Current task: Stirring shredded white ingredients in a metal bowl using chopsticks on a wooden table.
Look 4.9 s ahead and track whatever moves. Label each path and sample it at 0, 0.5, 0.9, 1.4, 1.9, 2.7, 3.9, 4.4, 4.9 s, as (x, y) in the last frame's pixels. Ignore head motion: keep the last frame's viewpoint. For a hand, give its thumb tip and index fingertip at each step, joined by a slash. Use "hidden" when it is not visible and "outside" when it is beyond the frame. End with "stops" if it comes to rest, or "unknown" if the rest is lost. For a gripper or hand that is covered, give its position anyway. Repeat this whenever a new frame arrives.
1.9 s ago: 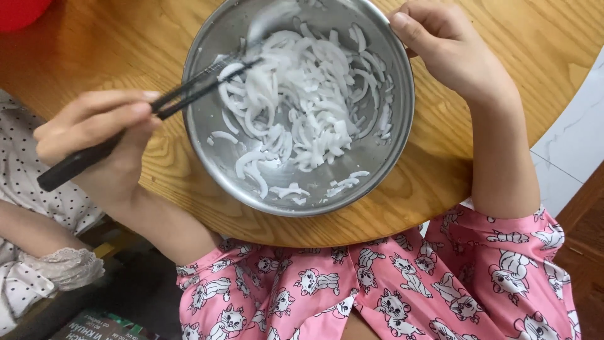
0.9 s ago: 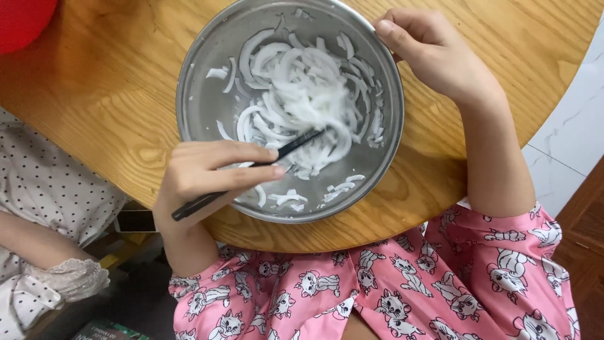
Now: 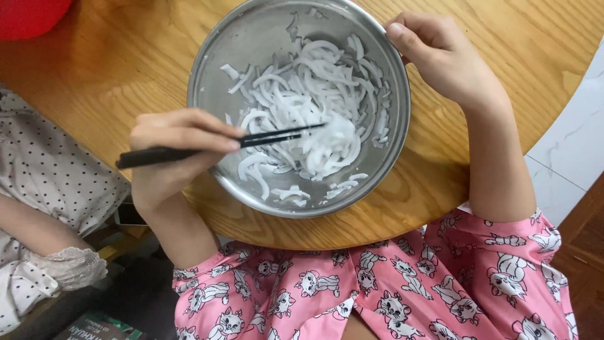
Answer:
pair of black chopsticks: (219, 145) (260, 142) (202, 121) (208, 167) (231, 132) (242, 174) (257, 182) (223, 176) (246, 142)
left hand: (231, 150)/(236, 151) (273, 149)/(277, 142) (192, 114)/(200, 122) (225, 154)/(225, 173) (259, 149)/(249, 135) (270, 195)/(264, 178) (288, 203)/(285, 176) (233, 181)/(232, 174) (275, 159)/(261, 140)

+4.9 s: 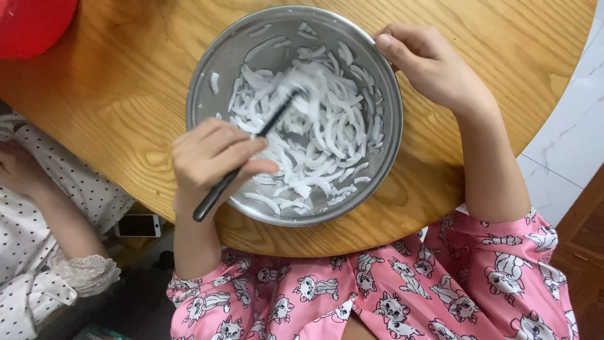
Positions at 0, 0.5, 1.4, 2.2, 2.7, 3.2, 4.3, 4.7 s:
pair of black chopsticks: (247, 153) (251, 176) (237, 180) (200, 194) (262, 177) (194, 188) (188, 188) (231, 168)
left hand: (275, 170)/(262, 151) (251, 202)/(263, 179) (242, 190)/(260, 182) (183, 199)/(211, 193) (286, 194)/(278, 178) (187, 196)/(210, 177) (186, 172)/(217, 190) (256, 182)/(260, 171)
right hand: (379, 37)/(390, 64) (377, 38)/(388, 65) (378, 38)/(391, 65) (378, 37)/(389, 64) (377, 38)/(387, 65) (378, 40)/(382, 65) (390, 34)/(384, 57) (405, 28)/(394, 40)

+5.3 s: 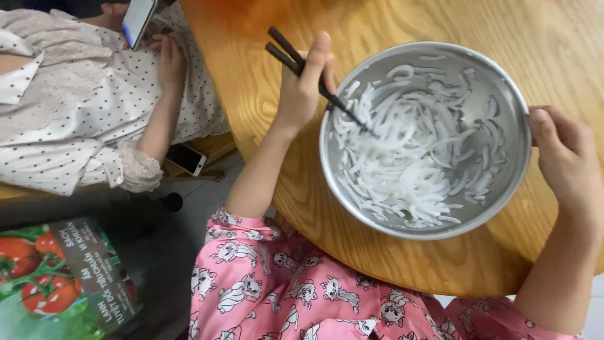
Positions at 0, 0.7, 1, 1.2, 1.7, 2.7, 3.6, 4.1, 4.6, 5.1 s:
pair of black chopsticks: (321, 85) (368, 154) (357, 91) (354, 97) (362, 143) (330, 133) (336, 118) (354, 115) (335, 118) (369, 113)
left hand: (326, 44)/(333, 97) (367, 168)/(373, 160) (371, 101)/(368, 101) (365, 91)/(355, 107) (379, 131)/(358, 144) (340, 103)/(330, 140) (346, 93)/(339, 132) (371, 116)/(364, 125) (343, 96)/(336, 129) (371, 130)/(367, 122)
right hand: (536, 110)/(516, 123) (581, 88)/(536, 105) (589, 90)/(535, 103) (584, 93)/(528, 106) (561, 94)/(523, 106) (550, 96)/(517, 105) (550, 95)/(516, 106) (545, 99)/(516, 110) (544, 95)/(516, 115) (547, 92)/(517, 117)

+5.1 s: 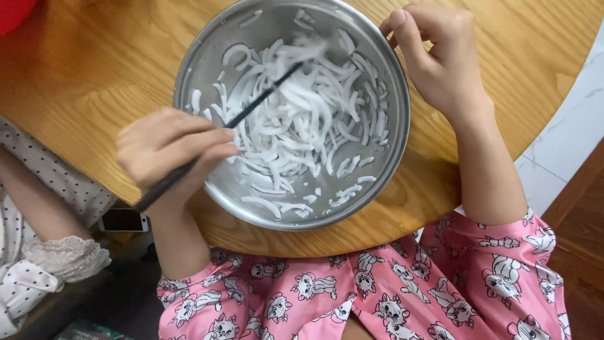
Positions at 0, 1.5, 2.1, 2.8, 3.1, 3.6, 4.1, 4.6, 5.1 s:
pair of black chopsticks: (222, 134) (195, 182) (213, 140) (203, 157) (236, 153) (456, 92) (404, 140) (369, 73) (394, 152)
left hand: (234, 153)/(229, 142) (198, 176)/(219, 193) (228, 166)/(225, 148) (217, 164)/(214, 160) (269, 164)/(263, 146) (78, 24)/(108, 44) (82, 18)/(106, 34) (76, 22)/(103, 38) (82, 17)/(106, 33)
right hand: (395, 9)/(385, 46) (387, 22)/(409, 59) (389, 22)/(412, 58) (400, 14)/(382, 28) (400, 73)/(391, 20) (449, 55)/(396, 90) (383, 118)/(373, 152) (355, 77)/(360, 84) (370, 170)/(378, 166)

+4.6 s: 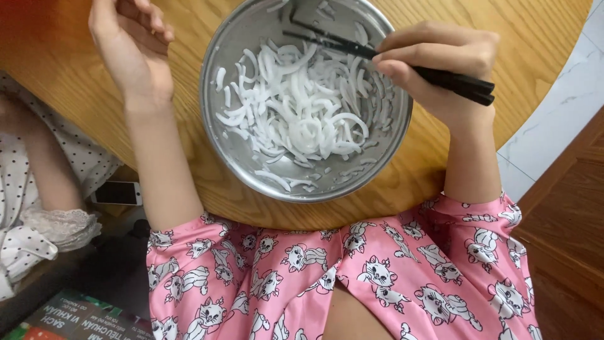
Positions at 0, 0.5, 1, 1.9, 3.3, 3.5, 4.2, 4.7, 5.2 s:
pair of black chopsticks: (387, 61) (404, 130) (398, 109) (459, 121) (429, 86) (421, 73) (396, 130) (360, 85) (392, 146)
left hand: outside/(134, 3) outside outside outside outside outside outside stops
right hand: (376, 64)/(377, 70) (384, 143)/(386, 143) (365, 141)/(381, 123) (466, 97)/(451, 134) (410, 77)/(400, 104) (406, 71)/(403, 83) (373, 148)/(377, 144) (352, 123)/(359, 103) (371, 146)/(380, 153)

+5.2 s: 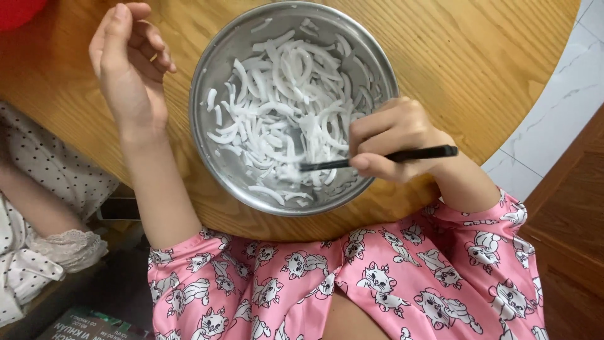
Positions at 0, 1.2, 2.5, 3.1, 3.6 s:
pair of black chopsticks: (377, 159) (346, 121) (409, 69) (433, 118) (391, 114)
left hand: (121, 7)/(146, 14) (126, 10)/(150, 16) (131, 11)/(154, 16) (133, 10)/(156, 17) (137, 11)/(162, 19)
right hand: (355, 161)/(368, 165) (334, 136)/(335, 130) (396, 78)/(396, 81) (432, 101)/(416, 138) (363, 137)/(374, 126)

